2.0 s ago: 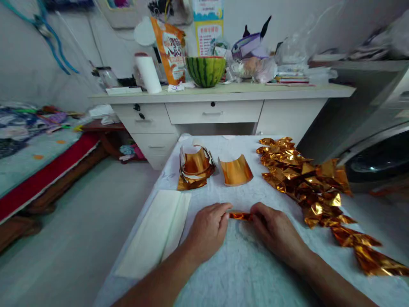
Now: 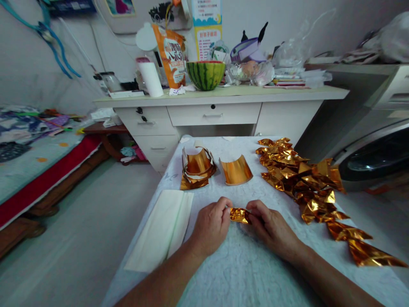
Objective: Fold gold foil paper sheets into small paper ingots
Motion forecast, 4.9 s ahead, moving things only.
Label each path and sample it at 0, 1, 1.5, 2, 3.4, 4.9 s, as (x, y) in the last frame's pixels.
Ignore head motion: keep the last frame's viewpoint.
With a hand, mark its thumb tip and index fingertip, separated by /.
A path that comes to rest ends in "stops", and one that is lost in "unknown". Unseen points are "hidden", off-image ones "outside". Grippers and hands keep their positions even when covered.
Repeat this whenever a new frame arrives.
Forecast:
gold foil paper ingot: (239, 216) (242, 214) (246, 217) (245, 217) (245, 217) (247, 227)
left hand: (227, 210)/(233, 211) (230, 211)/(233, 213) (235, 214)/(232, 213) (235, 216)/(231, 214) (237, 214)/(230, 214) (238, 227)/(232, 223)
right hand: (250, 216)/(248, 217) (253, 215)/(254, 218) (260, 214)/(258, 218) (260, 220)/(256, 217) (259, 223)/(259, 223) (261, 232)/(261, 232)

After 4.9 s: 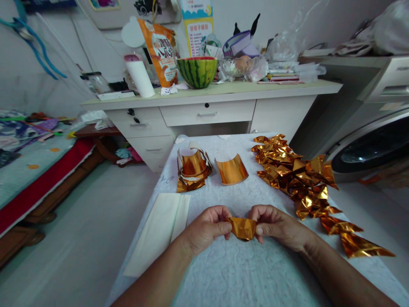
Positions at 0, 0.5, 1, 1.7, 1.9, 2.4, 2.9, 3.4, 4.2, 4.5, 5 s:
gold foil paper ingot: (243, 228) (244, 226) (243, 221) (241, 217) (240, 215) (237, 215) (237, 215) (240, 214) (285, 169) (285, 170) hidden
left hand: (233, 229)/(228, 224) (233, 226)/(229, 222) (236, 223)/(229, 217) (241, 231)/(238, 217) (232, 218)/(232, 218) (228, 212)/(230, 219) (228, 210)/(230, 217) (229, 209)/(232, 215) (231, 211)/(232, 207) (233, 215)/(235, 210) (233, 219)/(236, 215)
right hand: (256, 232)/(256, 231) (257, 229)/(256, 230) (255, 221)/(252, 218) (248, 209)/(251, 214) (248, 211)/(249, 215) (245, 214)/(245, 218) (245, 215)/(246, 220) (248, 214)/(247, 212) (288, 183)/(288, 181) (290, 180)/(293, 176) (289, 182)/(302, 168)

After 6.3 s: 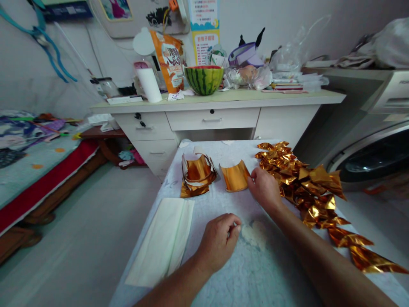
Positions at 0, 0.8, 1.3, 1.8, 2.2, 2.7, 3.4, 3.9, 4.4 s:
gold foil paper sheet: (235, 177) (240, 173) (249, 192) (253, 194) (252, 204) (252, 204) (248, 221) (244, 225) (247, 221)
left hand: (238, 228)/(242, 231) (239, 228)/(243, 231) (232, 216)/(222, 205) (227, 214)/(218, 197) (226, 209)/(217, 195) (227, 216)/(229, 208) (223, 208)/(227, 205) (228, 215)/(227, 203) (230, 216)/(230, 210)
right hand: (250, 177)/(252, 179) (261, 171)/(257, 174) (270, 194)/(270, 196) (276, 194)/(278, 201) (277, 198)/(279, 202) (278, 195)/(279, 200) (279, 209)/(278, 211) (265, 222)/(266, 226) (262, 214)/(264, 217)

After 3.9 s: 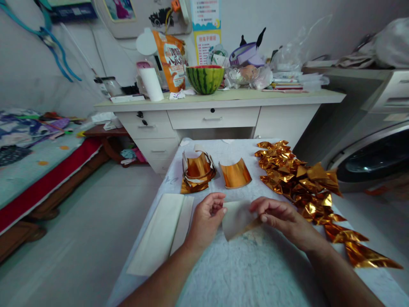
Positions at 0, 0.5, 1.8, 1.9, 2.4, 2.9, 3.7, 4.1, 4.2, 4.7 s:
left hand: (226, 210)/(225, 199) (228, 211)/(228, 205) (232, 210)/(228, 217) stops
right hand: (262, 217)/(262, 220) (259, 209)/(260, 213) (256, 207)/(258, 211) stops

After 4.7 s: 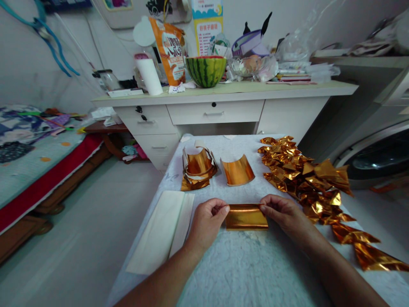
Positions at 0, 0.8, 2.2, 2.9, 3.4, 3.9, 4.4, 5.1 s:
left hand: (229, 207)/(229, 212) (228, 208)/(228, 213) (227, 216)/(235, 219) (229, 233)/(234, 217) (228, 237)/(235, 217) (227, 236)/(236, 218) (228, 239)/(231, 235) (238, 236)/(239, 237)
right hand: (259, 205)/(263, 211) (259, 205)/(263, 212) (253, 210)/(250, 216) (235, 229)/(247, 216) (248, 228)/(254, 209) (269, 228)/(261, 202) (254, 237)/(248, 236) (246, 231)/(242, 236)

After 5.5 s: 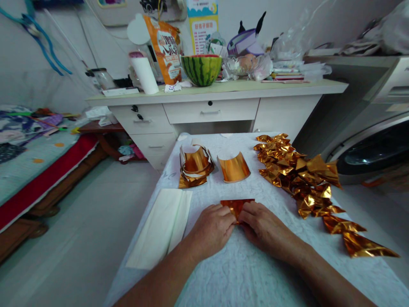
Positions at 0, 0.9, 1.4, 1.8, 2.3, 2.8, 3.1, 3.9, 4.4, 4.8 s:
left hand: (233, 225)/(232, 229) (228, 218)/(228, 222) (227, 215)/(225, 221) (224, 215)/(222, 220) (224, 214)/(222, 219) (224, 214)/(222, 218) (224, 214)/(222, 216) (224, 217)/(232, 218) (225, 215)/(229, 217) (227, 217)/(228, 217)
right hand: (246, 224)/(239, 227) (250, 215)/(249, 221) (250, 213)/(253, 218) (250, 212)/(254, 217) (250, 211)/(254, 216) (249, 210)/(254, 215) (250, 212)/(254, 216) (248, 211)/(247, 217) (241, 214)/(244, 214) (237, 215)/(244, 213)

